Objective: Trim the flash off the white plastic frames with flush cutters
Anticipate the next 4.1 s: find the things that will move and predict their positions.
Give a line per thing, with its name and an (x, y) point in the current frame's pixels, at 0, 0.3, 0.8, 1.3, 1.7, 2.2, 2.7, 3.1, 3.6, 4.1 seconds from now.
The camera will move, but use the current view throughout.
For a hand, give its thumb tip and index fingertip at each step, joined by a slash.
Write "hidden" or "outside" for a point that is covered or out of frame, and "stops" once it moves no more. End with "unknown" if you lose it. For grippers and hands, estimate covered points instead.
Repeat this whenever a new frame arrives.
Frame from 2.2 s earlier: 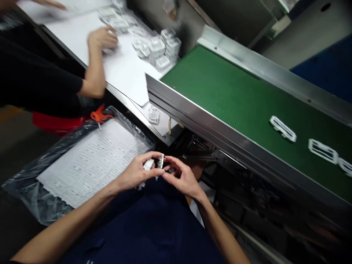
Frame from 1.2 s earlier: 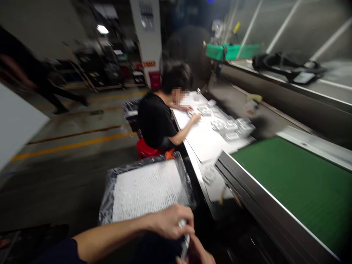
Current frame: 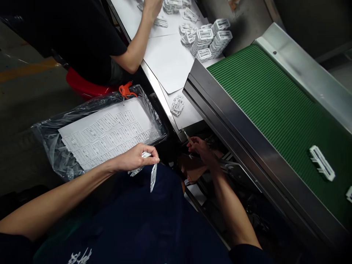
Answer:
flush cutters with beige handles: (190, 139) (187, 167) (186, 173) (187, 173) (185, 173) (185, 173) (181, 172) (194, 169) (196, 171) (195, 172)
stack of white plastic frames: (140, 164) (143, 163) (149, 163) (150, 163) (150, 163) (150, 165) (153, 166) (157, 168) (157, 165) (157, 168)
single white plastic frame: (153, 177) (156, 178) (159, 178) (160, 178) (160, 179) (159, 180) (165, 172) (173, 174) (163, 163) (163, 167)
left hand: (161, 160)/(157, 163) (166, 161)/(161, 164) (172, 164)/(165, 166) (173, 164)/(167, 166) (174, 165)/(167, 167) (173, 166)/(166, 168) (178, 161)/(170, 165) (179, 162)/(183, 161) (171, 148)/(178, 156) (173, 152)/(180, 160)
right hand: (192, 144)/(189, 140) (183, 175)/(183, 172) (186, 180)/(186, 170) (187, 181)/(188, 170) (187, 180)/(190, 171) (190, 177)/(194, 177) (155, 182)/(166, 171) (169, 172)/(178, 168) (186, 175)/(190, 166) (189, 177)/(191, 166)

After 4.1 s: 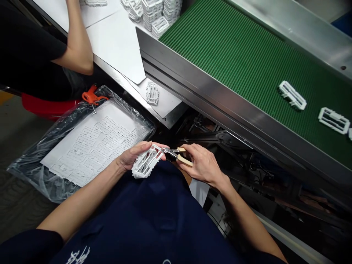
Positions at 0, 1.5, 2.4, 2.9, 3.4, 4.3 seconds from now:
flush cutters with beige handles: (178, 155) (181, 149) (183, 150) (181, 151) (179, 151) (192, 147)
stack of white plastic frames: (144, 164) (151, 154) (152, 153) (152, 154) (152, 153) (153, 151)
single white plastic frame: (150, 161) (160, 150) (159, 149) (158, 150) (159, 149) (179, 145)
left hand: (153, 143)/(167, 148) (158, 133)/(169, 134) (158, 132)/(169, 133) (155, 132)/(168, 134) (158, 133)/(168, 134) (162, 131)/(168, 137)
right hand: (181, 161)/(181, 150) (168, 157)/(170, 156) (170, 158)/(172, 156) (169, 159)/(171, 157) (167, 158)/(169, 156) (190, 149)/(178, 152)

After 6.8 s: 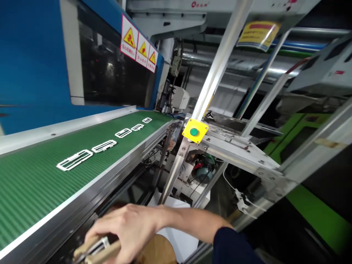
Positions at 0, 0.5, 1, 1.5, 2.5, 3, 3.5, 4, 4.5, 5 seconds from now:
flush cutters with beige handles: (95, 250) outside outside (96, 261) (104, 250) outside outside outside outside outside
single white plastic frame: (98, 247) outside outside outside outside outside outside outside outside outside
right hand: outside/(98, 257) outside outside outside outside unknown

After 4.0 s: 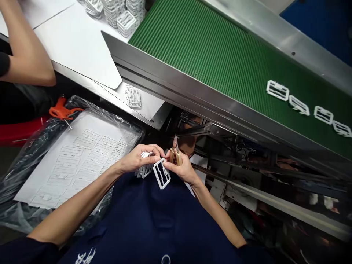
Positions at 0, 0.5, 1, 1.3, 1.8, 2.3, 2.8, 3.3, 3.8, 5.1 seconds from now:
flush cutters with beige handles: (175, 153) (183, 161) (186, 162) (189, 161) (176, 161) (176, 163) (180, 167) (189, 166) (189, 169) (194, 161)
stack of white plastic frames: (144, 166) (148, 165) (153, 164) (153, 164) (152, 164) (152, 161) (153, 164) (152, 166) (150, 168) (153, 173)
single white plastic frame: (162, 174) (165, 173) (169, 173) (168, 173) (167, 166) (169, 168) (169, 174) (170, 177) (170, 181) (169, 174)
left hand: (160, 159)/(159, 163) (167, 157)/(164, 161) (174, 156)/(170, 162) (175, 157)/(170, 162) (172, 154)/(170, 158) (173, 158)/(171, 160) (175, 158)/(171, 161) (175, 163)/(171, 166) (174, 167)/(169, 169) (171, 165)/(173, 160)
right hand: (163, 165)/(166, 159) (185, 166)/(183, 160) (196, 166)/(196, 163) (200, 166)/(198, 162) (161, 180)/(169, 167) (163, 180)/(169, 169) (172, 179)/(174, 168) (193, 172)/(196, 168) (193, 175)/(198, 168) (192, 167)/(198, 170)

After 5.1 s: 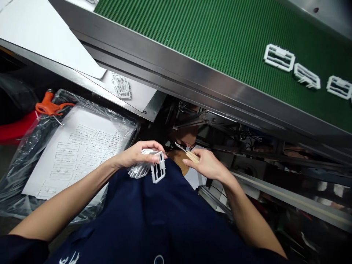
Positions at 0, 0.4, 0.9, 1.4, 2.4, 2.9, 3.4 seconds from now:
flush cutters with beige handles: (189, 153) (185, 143) (229, 102) (203, 90) (161, 146) hidden hidden
stack of white plastic frames: (140, 167) (144, 153) (141, 153) (134, 157) (124, 170) (145, 160) hidden
single white plastic frame: (158, 167) (150, 150) (146, 149) (140, 152) (130, 166) (152, 156) hidden
left hand: (160, 158)/(164, 152) (149, 130)/(158, 135) (141, 129)/(153, 133) (132, 131)/(146, 135) (124, 144)/(145, 146) (152, 139)/(158, 145) (77, 138)/(68, 137)
right hand: (186, 159)/(193, 162) (177, 151)/(181, 152) (204, 123)/(216, 100) (185, 115)/(197, 86) (160, 157)/(168, 143) unknown

